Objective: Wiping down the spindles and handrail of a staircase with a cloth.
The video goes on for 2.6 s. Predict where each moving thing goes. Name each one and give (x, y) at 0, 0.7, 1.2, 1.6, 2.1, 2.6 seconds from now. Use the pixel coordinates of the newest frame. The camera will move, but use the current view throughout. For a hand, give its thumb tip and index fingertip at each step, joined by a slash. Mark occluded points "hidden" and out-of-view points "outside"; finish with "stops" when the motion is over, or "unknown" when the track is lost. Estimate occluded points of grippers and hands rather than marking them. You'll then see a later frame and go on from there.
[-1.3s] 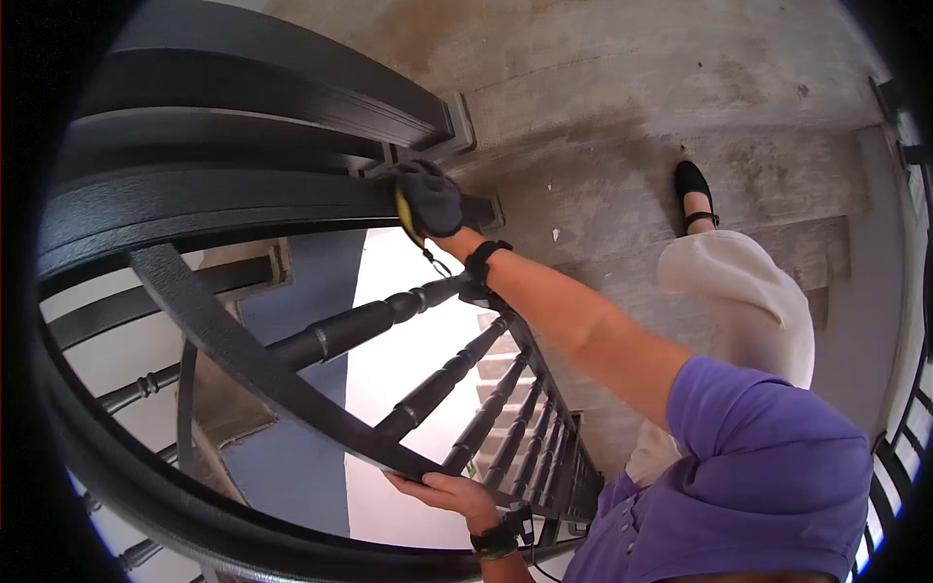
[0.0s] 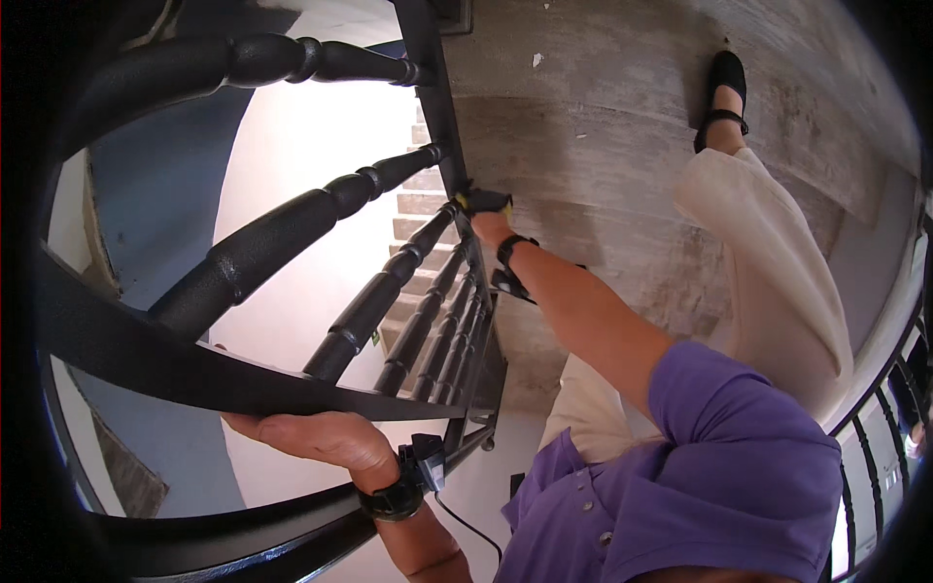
gray and yellow cleaning cloth: (483, 203) (460, 199) (493, 250) (501, 299) (473, 281) (441, 106)
left hand: (256, 427)/(219, 389) (244, 445)/(209, 400) (272, 399)/(199, 419) (523, 327)/(467, 285) (463, 300)/(483, 273) (358, 384)/(287, 400)
right hand: (461, 204)/(465, 187) (457, 213)/(453, 206) (501, 268)/(502, 258) (513, 307)/(507, 293) (475, 294)/(459, 253) (435, 130)/(423, 106)

